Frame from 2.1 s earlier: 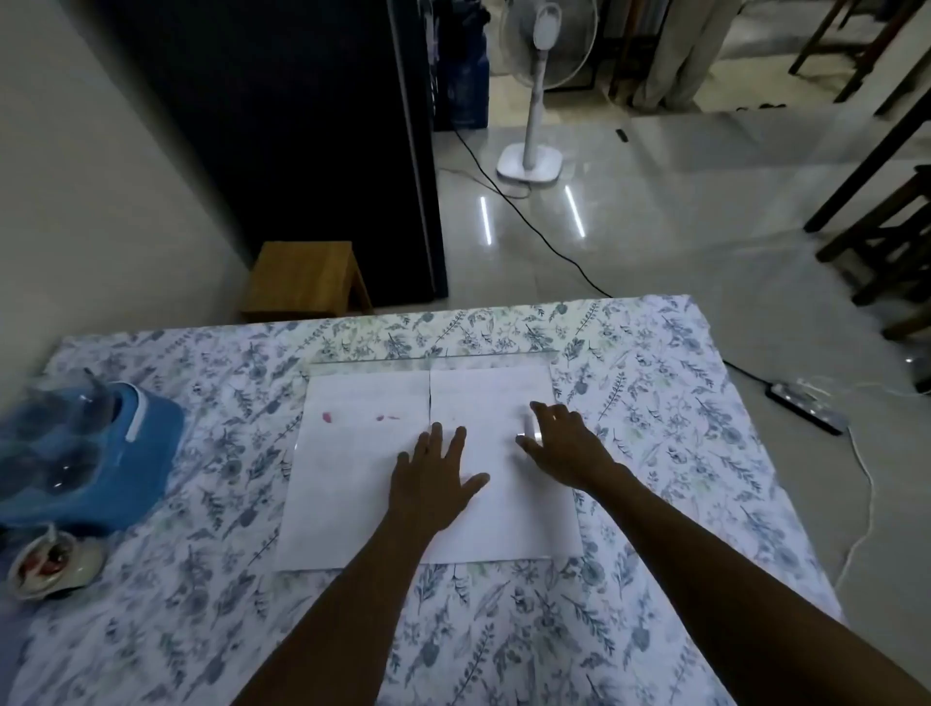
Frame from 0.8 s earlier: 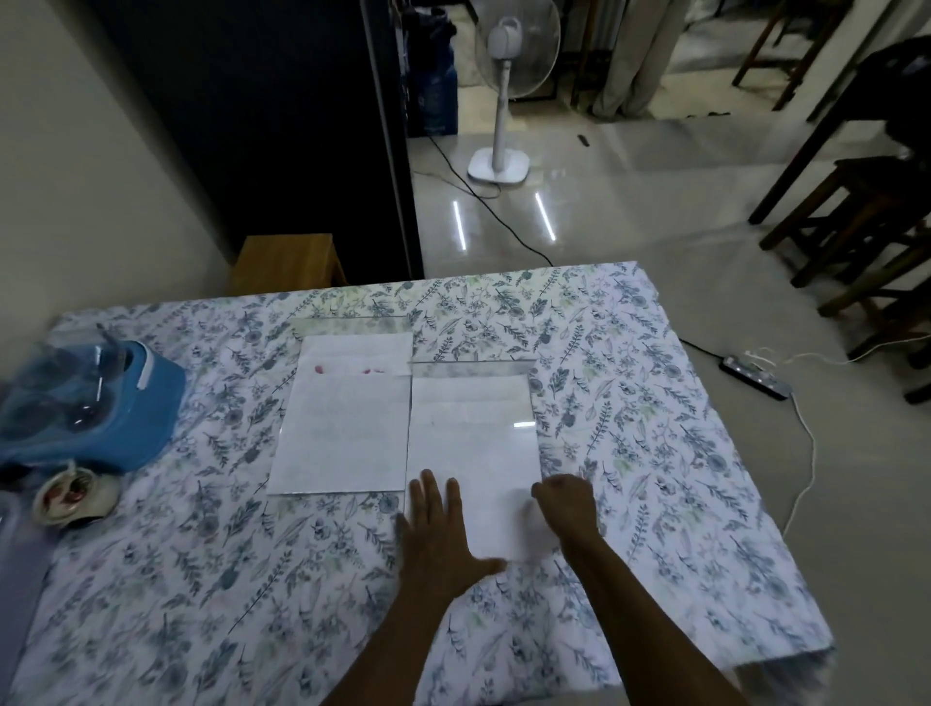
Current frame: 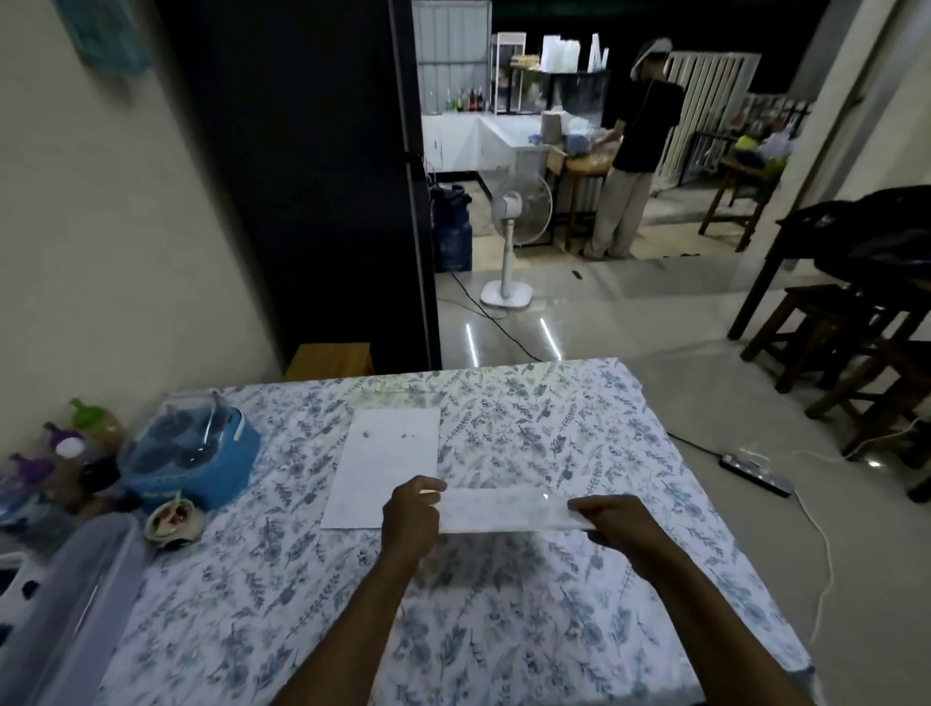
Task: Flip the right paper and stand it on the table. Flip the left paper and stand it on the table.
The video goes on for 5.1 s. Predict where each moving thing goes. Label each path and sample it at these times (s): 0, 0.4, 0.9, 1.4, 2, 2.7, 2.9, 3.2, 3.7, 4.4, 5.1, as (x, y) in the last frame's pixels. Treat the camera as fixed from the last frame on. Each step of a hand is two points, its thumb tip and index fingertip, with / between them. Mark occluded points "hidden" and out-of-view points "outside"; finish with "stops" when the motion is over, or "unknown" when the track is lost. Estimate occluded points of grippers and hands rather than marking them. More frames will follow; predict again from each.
Thai food menu in clear stand: (506, 509) (515, 465) (507, 426) (506, 432) (586, 328) (534, 373) (516, 355) (514, 353) (511, 357) stops
Chinese food menu in clear stand: (383, 463) (383, 463) (383, 463) (383, 463) (383, 463) (383, 463) (383, 463) (383, 463) (383, 463) (383, 463) (390, 483)
left hand: (425, 511)/(445, 492) (448, 470)/(453, 458) (456, 474)/(445, 477) (457, 471)/(442, 475) (548, 358)/(548, 358) (488, 393)/(489, 395) (471, 396)/(476, 390) (473, 390)/(473, 385) (479, 397)/(465, 393) (354, 496)/(344, 483) (324, 497)/(328, 496)
right hand: (589, 519)/(572, 511) (570, 456)/(574, 458) (552, 443)/(560, 444) (548, 484)/(553, 477) (623, 371)/(631, 368) (574, 400)/(568, 399) (556, 396)/(550, 398) (552, 401)/(553, 407) (550, 412)/(564, 416) (443, 487)/(451, 492) (458, 498)/(443, 495)

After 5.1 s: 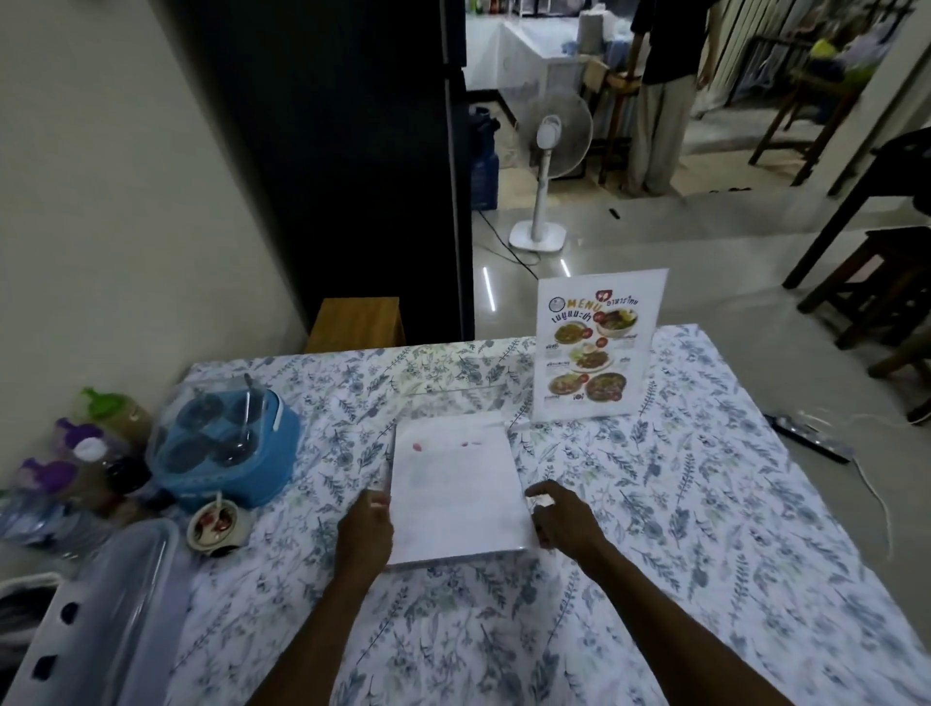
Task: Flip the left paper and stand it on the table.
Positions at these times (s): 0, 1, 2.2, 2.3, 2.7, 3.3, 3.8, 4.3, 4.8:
Thai food menu in clear stand: (594, 346) (594, 346) (594, 346) (594, 346) (594, 346) (594, 346) (600, 334) (682, 285) (674, 280)
Chinese food menu in clear stand: (457, 485) (450, 382) (447, 375) stops
left hand: (388, 508)/(391, 505) (380, 358)/(381, 372) (394, 357)/(363, 352) (398, 359)/(361, 355) (491, 407)/(465, 399) (569, 401)/(523, 383) (565, 373)/(543, 375) (657, 318)/(630, 323) (644, 321)/(627, 320)
right hand: (544, 511)/(526, 507) (513, 341)/(513, 344) (535, 344)/(538, 368) (547, 349)/(552, 375) (605, 393)/(611, 415) (640, 401)/(663, 383) (638, 365)/(640, 362) (722, 317)/(721, 316) (714, 317)/(715, 319)

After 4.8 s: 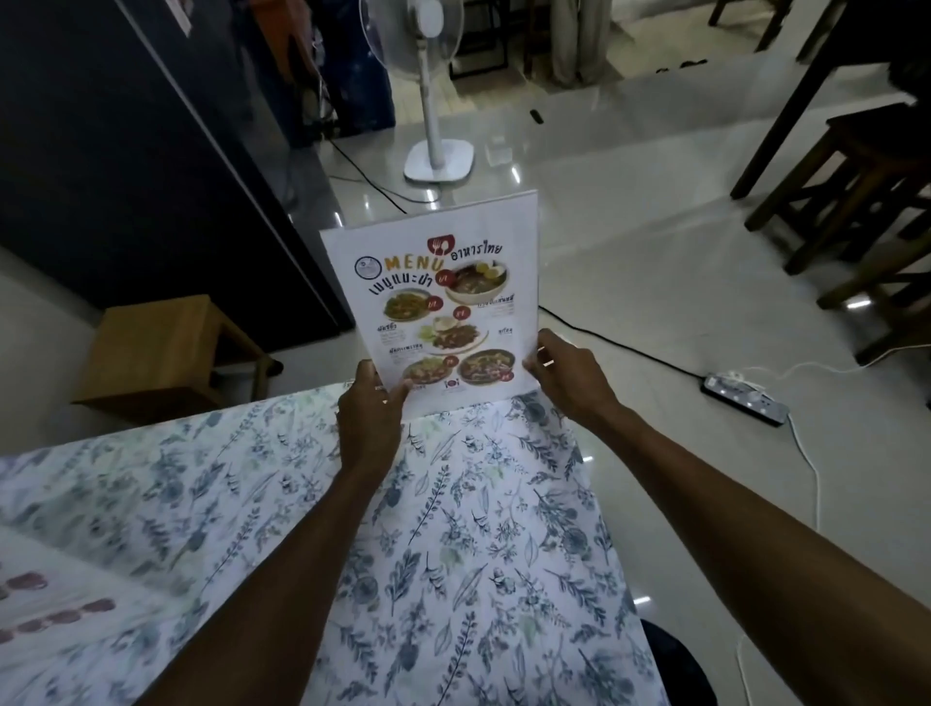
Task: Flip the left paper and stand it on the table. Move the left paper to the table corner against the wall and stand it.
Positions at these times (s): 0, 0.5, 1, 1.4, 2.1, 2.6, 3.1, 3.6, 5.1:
Chinese food menu in clear stand: (51, 604) (51, 604) (51, 604) (51, 604) (51, 604) (5, 567) outside outside outside
left hand: (411, 380)/(385, 382) (400, 425)/(371, 400) (244, 571)/(217, 522) outside outside outside outside outside outside
right hand: (530, 356)/(535, 356) (525, 411)/(554, 377) (298, 599)/(360, 511) outside/(143, 650) (82, 651)/(136, 559) (81, 624)/(106, 588) outside outside outside

